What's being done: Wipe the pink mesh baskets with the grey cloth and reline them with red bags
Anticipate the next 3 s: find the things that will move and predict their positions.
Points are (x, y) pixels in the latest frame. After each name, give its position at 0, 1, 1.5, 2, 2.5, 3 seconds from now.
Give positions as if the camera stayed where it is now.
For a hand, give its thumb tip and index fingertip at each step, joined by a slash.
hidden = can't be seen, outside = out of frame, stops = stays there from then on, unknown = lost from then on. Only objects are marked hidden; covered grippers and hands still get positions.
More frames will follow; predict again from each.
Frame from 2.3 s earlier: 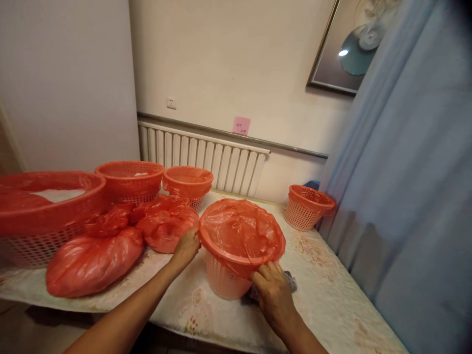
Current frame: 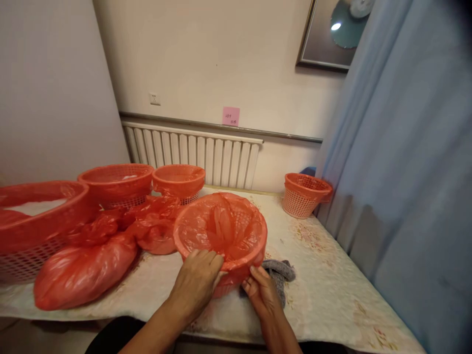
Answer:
pink mesh basket: (221, 244) (220, 243) (218, 247) (215, 248) (215, 248) (210, 251)
red plastic liner bag: (221, 230) (221, 233) (219, 233) (216, 235) (216, 237) (211, 237)
left hand: (219, 269)/(218, 271) (214, 274)/(207, 277) (190, 258)/(186, 270) (195, 287)/(216, 261) (186, 269)/(198, 275) (174, 262)/(185, 269)
right hand: (249, 267)/(250, 263) (260, 248)/(257, 241) (252, 258)/(252, 257) (246, 278)/(243, 270) (259, 254)/(254, 255) unknown

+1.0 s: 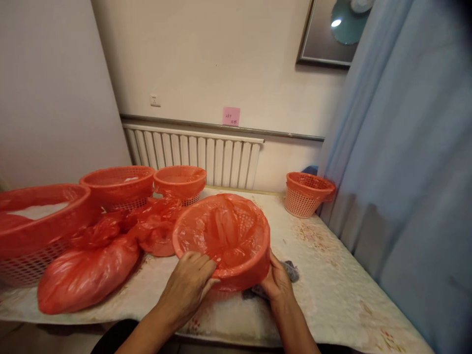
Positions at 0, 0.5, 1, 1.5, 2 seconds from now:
pink mesh basket: (222, 245) (220, 249) (217, 250) (218, 250) (212, 253)
red plastic liner bag: (223, 234) (221, 234) (218, 237) (218, 239) (213, 239)
left hand: (217, 277)/(210, 280) (193, 261)/(188, 273) (198, 291)/(219, 264) (189, 272)/(200, 277) (176, 265)/(188, 271)
right hand: (263, 249)/(260, 242) (255, 260)/(255, 258) (249, 280)/(246, 272) (262, 256)/(257, 256) unknown

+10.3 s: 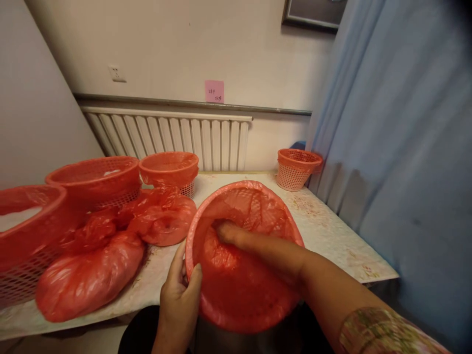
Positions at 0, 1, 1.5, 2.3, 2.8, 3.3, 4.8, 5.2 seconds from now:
pink mesh basket: (243, 258) (248, 251) (231, 225) (226, 229) (227, 228) (228, 229) (234, 227) (235, 228)
red plastic liner bag: (243, 254) (248, 249) (232, 214) (225, 211) (225, 211) (226, 212) (233, 212) (234, 212)
left hand: (200, 260)/(191, 238) (204, 246)/(197, 225) (194, 217)/(195, 207) (201, 236)/(202, 222) (231, 242)/(230, 241) (220, 241)/(218, 239) (235, 243)/(232, 245) (221, 232)/(216, 242)

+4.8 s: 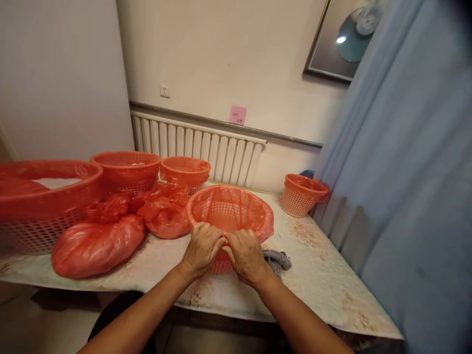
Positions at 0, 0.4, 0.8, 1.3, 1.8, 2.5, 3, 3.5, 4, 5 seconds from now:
left hand: (226, 239)/(223, 242) (216, 227)/(210, 236) (226, 235)/(226, 238) (226, 234)/(223, 241) (221, 231)/(224, 231) (227, 233)/(225, 240) (229, 238)/(229, 242) (230, 241)/(223, 242) (229, 243)/(229, 239) (230, 240)/(227, 243)
right hand: (223, 246)/(227, 243) (251, 241)/(251, 236) (227, 238)/(232, 243) (249, 241)/(248, 237) (232, 238)/(237, 242) (252, 240)/(251, 236) (229, 239)/(232, 244) (253, 242)/(254, 238) (229, 240)/(235, 244) (228, 239)/(233, 244)

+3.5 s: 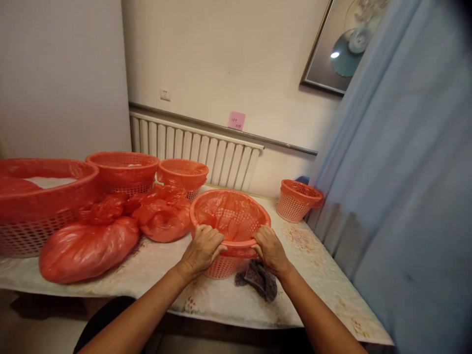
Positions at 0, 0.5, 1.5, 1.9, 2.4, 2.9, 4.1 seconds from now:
left hand: (228, 246)/(221, 247) (227, 248)/(227, 244) (228, 245)/(225, 248) (223, 237)/(219, 241) (232, 243)/(228, 246) (227, 238)/(224, 235) (228, 239)/(224, 241)
right hand: (251, 247)/(251, 243) (227, 245)/(233, 249) (226, 244)/(231, 249) (255, 244)/(253, 239) (232, 243)/(234, 247) (249, 242)/(250, 240) (236, 242)/(238, 241)

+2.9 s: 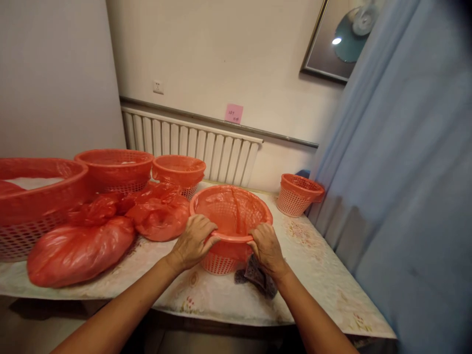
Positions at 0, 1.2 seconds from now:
right hand: (246, 241)/(248, 238) (233, 240)/(236, 239)

